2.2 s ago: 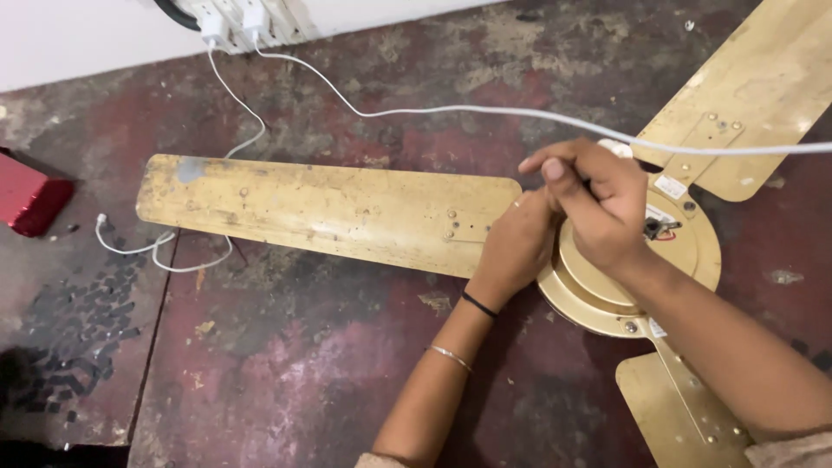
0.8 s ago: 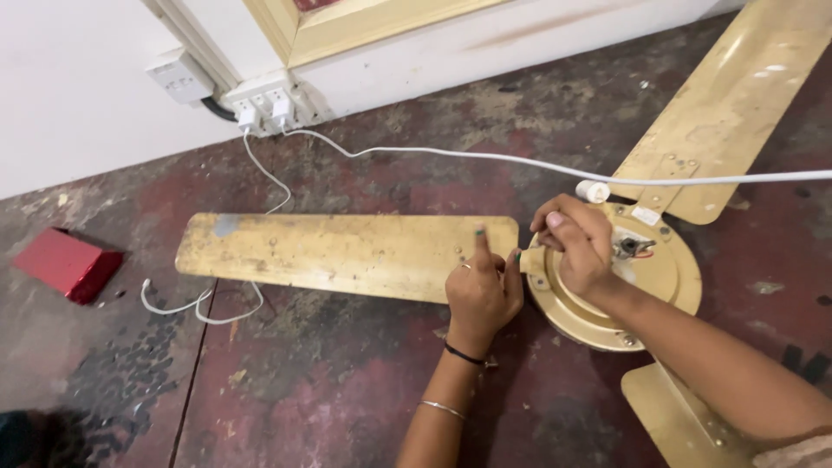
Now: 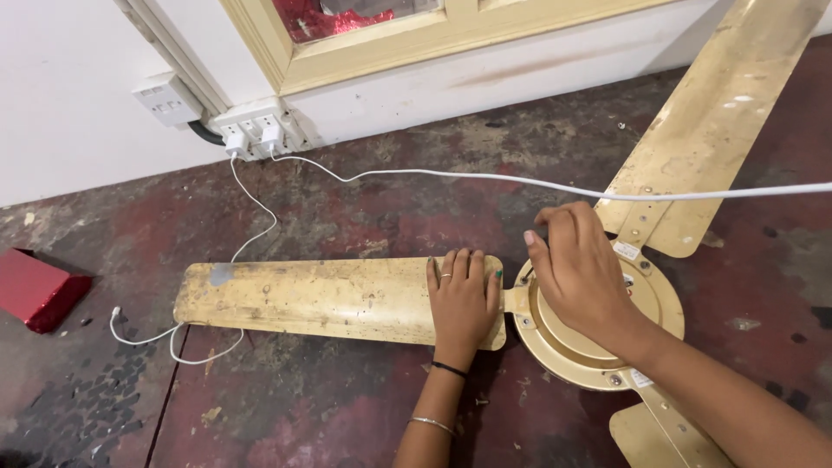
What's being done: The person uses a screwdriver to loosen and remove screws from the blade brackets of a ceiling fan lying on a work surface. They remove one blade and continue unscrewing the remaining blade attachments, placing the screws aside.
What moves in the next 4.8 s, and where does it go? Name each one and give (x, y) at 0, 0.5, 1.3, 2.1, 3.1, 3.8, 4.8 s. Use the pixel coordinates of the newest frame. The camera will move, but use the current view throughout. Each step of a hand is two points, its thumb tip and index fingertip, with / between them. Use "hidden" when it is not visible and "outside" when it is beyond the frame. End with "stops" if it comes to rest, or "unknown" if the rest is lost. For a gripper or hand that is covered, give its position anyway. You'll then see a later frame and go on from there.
black-handled screwdriver: (542, 234) (534, 254) (532, 253) (543, 260) (546, 255) (542, 255) (542, 262)
left hand: (495, 272)/(477, 253) (496, 276)/(478, 255) (497, 278)/(480, 255) (497, 277)/(483, 244) (551, 263)/(544, 244) (530, 269)/(535, 243) (537, 272)/(537, 265)
right hand: (532, 241)/(544, 224) (529, 235)/(532, 213) (530, 247)/(517, 234) (552, 235)/(540, 215) (548, 255)/(531, 225) (548, 252)/(534, 232) (539, 266)/(525, 247)

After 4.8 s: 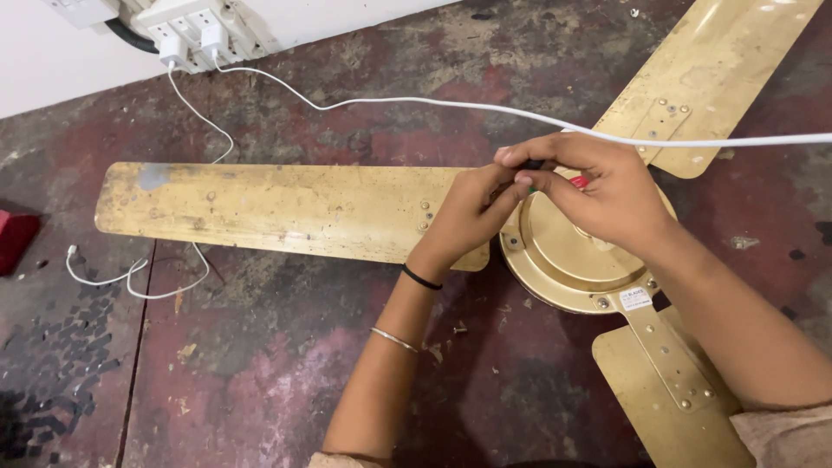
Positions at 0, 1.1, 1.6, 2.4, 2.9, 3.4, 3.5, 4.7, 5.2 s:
black-handled screwdriver: (532, 170) (516, 169) (529, 168) (523, 171) (516, 152) (494, 164) (499, 153) hidden (562, 190)
left hand: (525, 183)/(525, 175) (475, 178)/(463, 179) (477, 175)/(466, 178) (476, 178)/(464, 179) stops
right hand: (529, 173)/(512, 152) (499, 141)/(510, 157) (527, 165)/(545, 153) (514, 181)/(507, 171) (507, 156)/(507, 146) (497, 172)/(489, 170) (507, 169)/(498, 164) (535, 154)/(498, 164) (590, 196)/(602, 196)

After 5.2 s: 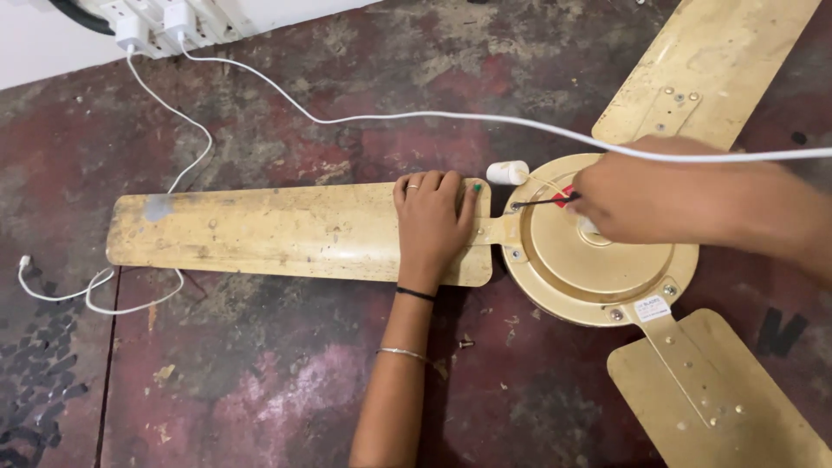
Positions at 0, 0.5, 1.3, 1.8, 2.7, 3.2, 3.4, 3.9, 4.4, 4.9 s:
black-handled screwdriver: (569, 199) (553, 194) (554, 190) (549, 197) (552, 174) (535, 185) (530, 189) (539, 182) (554, 172) (546, 172)
left hand: (472, 187)/(460, 185) (480, 183)/(466, 186) (479, 183)/(465, 182) (478, 182)/(464, 183) (478, 187)/(462, 185) (477, 188)/(462, 184) (476, 187)/(462, 185) (476, 186)/(461, 181) (519, 194)/(511, 149) (541, 182)/(543, 167)
right hand: (600, 207)/(611, 206) (609, 212)/(604, 200) (582, 193)/(598, 191) (585, 204)/(587, 205) (550, 149)/(584, 91) (553, 173)/(543, 142) (536, 186)/(533, 157) (557, 171)/(548, 146) (560, 167)/(559, 130) (556, 168)/(536, 152)

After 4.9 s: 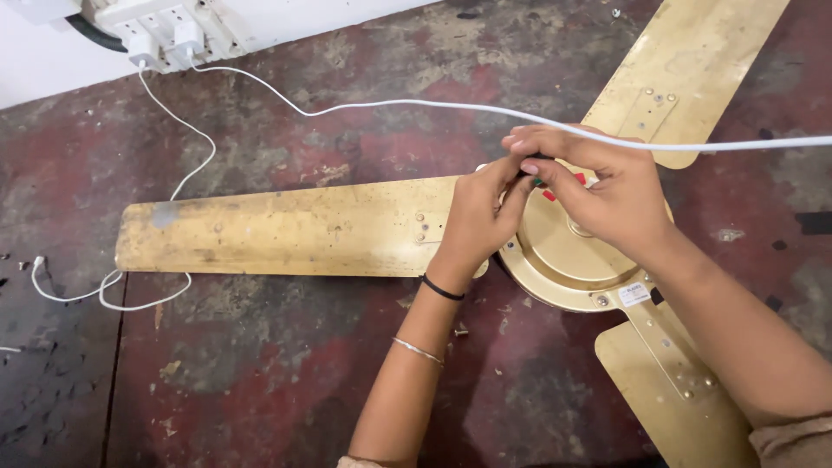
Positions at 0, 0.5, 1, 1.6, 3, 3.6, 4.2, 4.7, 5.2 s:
black-handled screwdriver: (533, 166) (533, 165) (530, 170) (538, 157) (516, 156) (510, 176) (515, 183) (513, 186) (524, 163)
left hand: (529, 177)/(530, 163) (534, 174)/(532, 152) (526, 182)/(528, 165) (536, 174)/(531, 152) (478, 197)/(462, 168) stops
right hand: (542, 161)/(522, 146) (543, 158)/(524, 142) (534, 166)/(523, 152) (545, 150)/(526, 130) (527, 163)/(526, 159) (508, 159)/(511, 120) (520, 190)/(505, 148) (529, 190)/(495, 165) (528, 151)/(529, 118)

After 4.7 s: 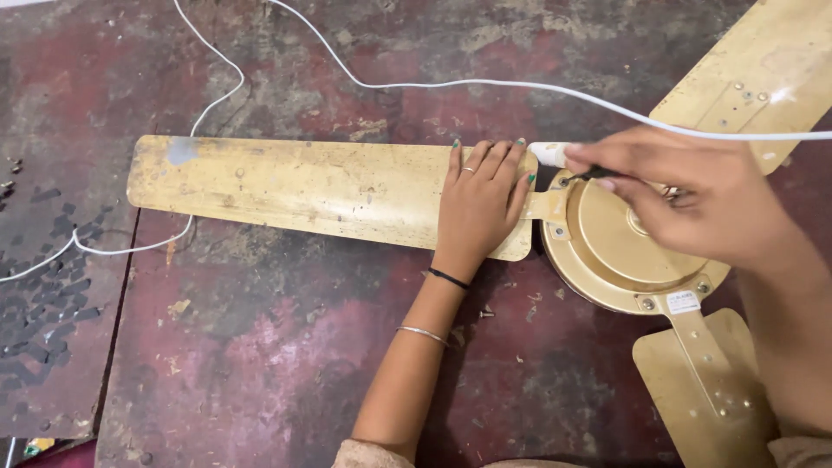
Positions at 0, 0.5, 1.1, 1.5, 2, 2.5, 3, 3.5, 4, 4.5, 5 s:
black-handled screwdriver: (595, 172) (614, 146) (606, 156) (637, 133) (627, 152) (599, 166) (616, 146) (629, 134) (617, 158) (608, 149) (621, 143)
right hand: (612, 179)/(581, 145) (621, 133)/(634, 93) (626, 164)/(595, 151) (656, 106)/(674, 81) (656, 143)/(651, 116) (612, 175)/(596, 151) (635, 121)/(623, 98) (635, 120)/(656, 73) (639, 163)/(609, 121) (592, 147)/(614, 93) (625, 115)/(643, 72)

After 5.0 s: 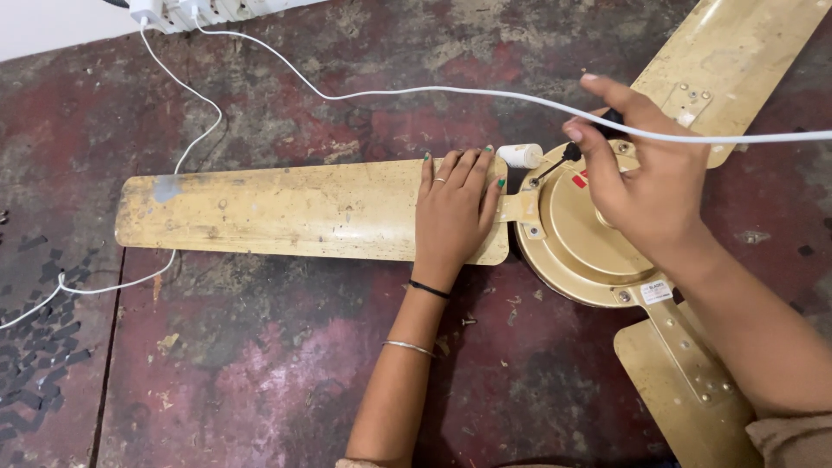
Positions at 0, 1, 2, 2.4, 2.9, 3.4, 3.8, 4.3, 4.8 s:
black-handled screwdriver: (576, 148) (592, 135) (586, 130) (581, 130) (586, 128) (587, 131) (582, 131) (581, 132) (588, 134)
right hand: (576, 121)/(588, 81) (596, 117)/(636, 48) (593, 115)/(631, 55) (572, 128)/(595, 78) (591, 117)/(618, 47) (592, 118)/(618, 56) (572, 134)/(603, 66) (586, 127)/(602, 57) (594, 115)/(623, 45)

